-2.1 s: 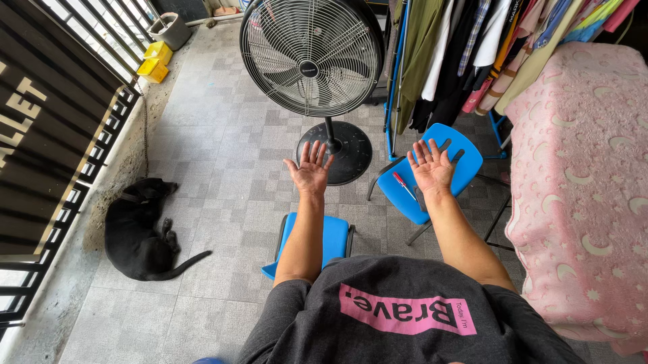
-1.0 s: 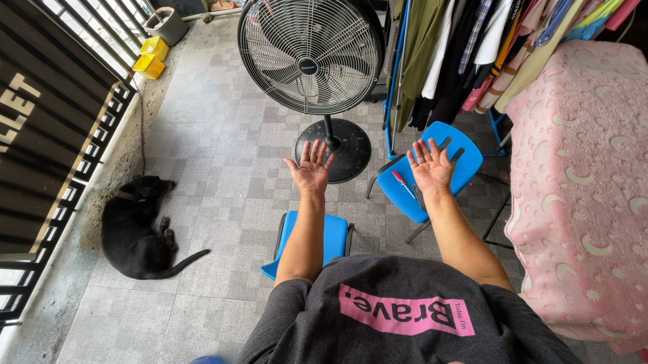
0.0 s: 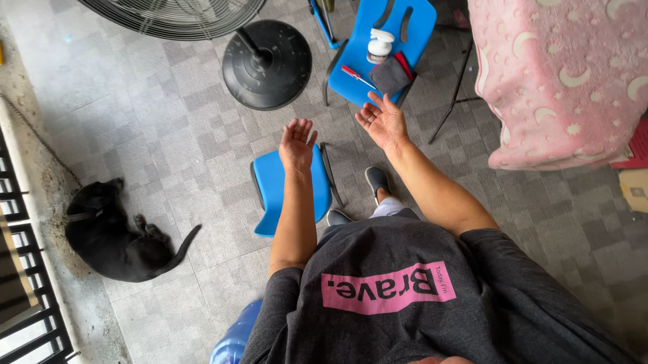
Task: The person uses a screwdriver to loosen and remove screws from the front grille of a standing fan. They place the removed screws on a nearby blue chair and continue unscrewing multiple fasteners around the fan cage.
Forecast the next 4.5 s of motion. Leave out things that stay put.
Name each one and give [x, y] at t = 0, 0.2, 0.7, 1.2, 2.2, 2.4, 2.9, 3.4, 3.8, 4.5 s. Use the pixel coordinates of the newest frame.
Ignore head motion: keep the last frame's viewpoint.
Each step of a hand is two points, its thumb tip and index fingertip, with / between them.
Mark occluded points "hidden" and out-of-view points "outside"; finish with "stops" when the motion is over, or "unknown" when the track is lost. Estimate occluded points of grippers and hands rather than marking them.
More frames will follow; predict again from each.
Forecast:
red-handled screwdriver: [357, 77] [357, 77] [357, 77] [357, 77] [355, 105] [345, 119] [265, 92] [209, 45] [205, 30] [203, 28]
left hand: [284, 126]/[295, 120] [323, 127]/[324, 120] [374, 110]/[370, 103] [373, 104]/[376, 99] [356, 105]/[352, 105] [345, 132]/[340, 125] [277, 112]/[267, 111] [216, 60]/[209, 61] [214, 48]/[204, 45] [211, 40]/[202, 41]
right hand: [386, 93]/[370, 94] [385, 111]/[381, 108] [394, 99]/[389, 97] [384, 96]/[383, 93] [358, 104]/[359, 104] [351, 115]/[351, 114] [280, 46]/[280, 49] outside outside outside

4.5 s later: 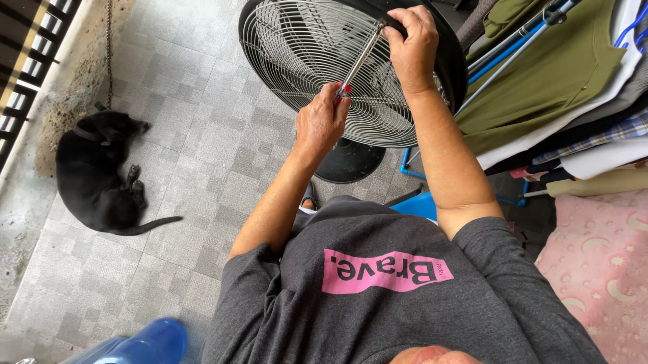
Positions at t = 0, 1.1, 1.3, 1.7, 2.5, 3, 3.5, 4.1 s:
red-handled screwdriver: [350, 78] [369, 74] [368, 76] [371, 79] [369, 74] [368, 82] [368, 82] [378, 88]
small metal screw: [381, 24] [400, 35] [397, 38] [403, 45] [406, 41] [404, 43] [403, 41] [417, 40]
left hand: [349, 98]/[339, 89] [362, 88]/[348, 97] [361, 89]/[349, 100] [364, 86]/[348, 98] [364, 85]/[354, 93] [365, 97]/[351, 101] [356, 104]/[348, 101] [368, 92]/[368, 103]
right hand: [384, 29]/[391, 15] [386, 31]/[395, 19] [387, 32]/[395, 21] [398, 36]/[406, 29] [399, 32]/[405, 24] [397, 36]/[402, 24] [396, 36]/[400, 23] [389, 61]/[378, 62]

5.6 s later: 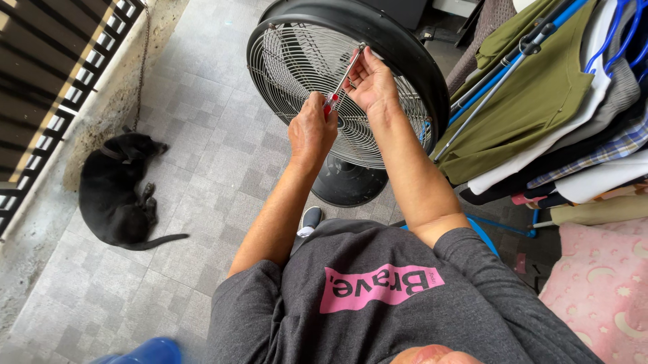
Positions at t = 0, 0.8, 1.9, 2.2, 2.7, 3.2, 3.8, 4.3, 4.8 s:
left hand: [333, 109]/[323, 107] [337, 109]/[321, 99] [337, 102]/[325, 101] [338, 94]/[330, 104] [338, 105]/[325, 105] [340, 101]/[328, 103] [341, 98]/[328, 103] [343, 103]/[328, 101] [345, 92]/[335, 104]
right hand: [368, 47]/[361, 51] [364, 38]/[356, 45] [376, 43]/[381, 34] [363, 47]/[364, 37] [363, 47]/[360, 44] [367, 45]/[362, 42] [369, 46]/[368, 47] [370, 47]/[373, 49] [368, 44]/[366, 44]

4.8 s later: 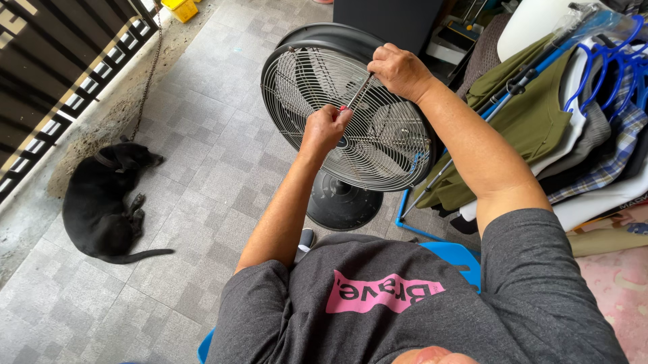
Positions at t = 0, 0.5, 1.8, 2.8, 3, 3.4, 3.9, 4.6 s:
red-handled screwdriver: [351, 102] [351, 104] [355, 109] [353, 111] [352, 108] [349, 112] stops
left hand: [351, 111]/[340, 122] [346, 113]/[337, 118] [350, 120]/[340, 126] [349, 124]/[344, 126] [348, 123]/[344, 124] [347, 128]/[337, 128] [349, 134]/[333, 131] [343, 131]/[330, 131]
right hand: [374, 71]/[372, 71] [377, 73]/[373, 71] [381, 76]/[380, 80] [386, 74]/[379, 68] [375, 100]/[370, 99] [374, 79]/[364, 77] stops

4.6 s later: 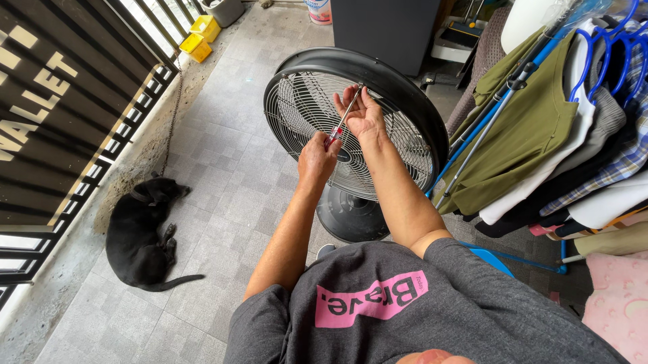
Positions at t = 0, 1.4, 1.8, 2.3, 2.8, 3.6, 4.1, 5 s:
red-handled screwdriver: [341, 122] [338, 127] [337, 129] [332, 135] [332, 78] [364, 71] [362, 66] [520, 248]
left hand: [339, 142]/[327, 144] [335, 143]/[330, 146] [332, 143]/[331, 148] [320, 145]/[324, 155] [340, 106]/[330, 105] [351, 92]/[342, 93] [349, 94]/[341, 95] [500, 261]/[502, 257]
right hand: [365, 87]/[358, 88] [361, 91]/[357, 91] [359, 91]/[356, 91] [361, 90]/[358, 92] [357, 92]/[356, 95] [354, 94]/[351, 96] [353, 98]/[349, 98] [495, 265]/[491, 259]

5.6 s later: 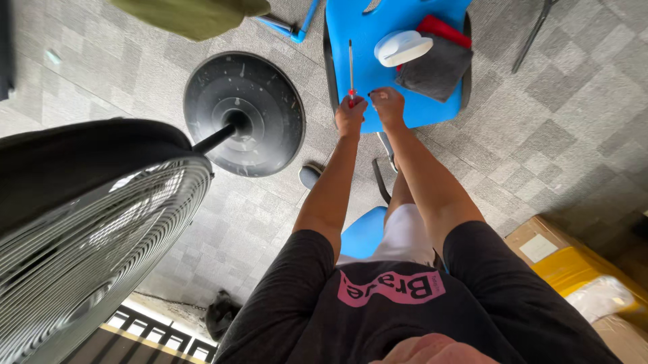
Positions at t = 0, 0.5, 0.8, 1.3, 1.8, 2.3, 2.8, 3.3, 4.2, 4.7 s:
red-handled screwdriver: [351, 78] [346, 80] [338, 86] [269, 214] [135, 317] [101, 310] [98, 303] [98, 300] [101, 289] [107, 281]
left hand: [366, 100]/[363, 99] [359, 100]/[353, 100] [352, 107]/[346, 106] [272, 229]/[270, 224] [164, 328]/[156, 326] [126, 317]/[125, 314] [120, 310]/[122, 305] [125, 305]/[127, 305] [113, 295]/[131, 290] [118, 290]/[139, 283]
right hand: [369, 89]/[371, 88] [367, 94]/[368, 89] [367, 94]/[368, 90] [269, 178]/[268, 175] [89, 262]/[76, 259] [61, 270]/[42, 271] [61, 264]/[42, 266] [62, 262]/[43, 264] [63, 257]/[50, 256] [66, 261]/[49, 258]

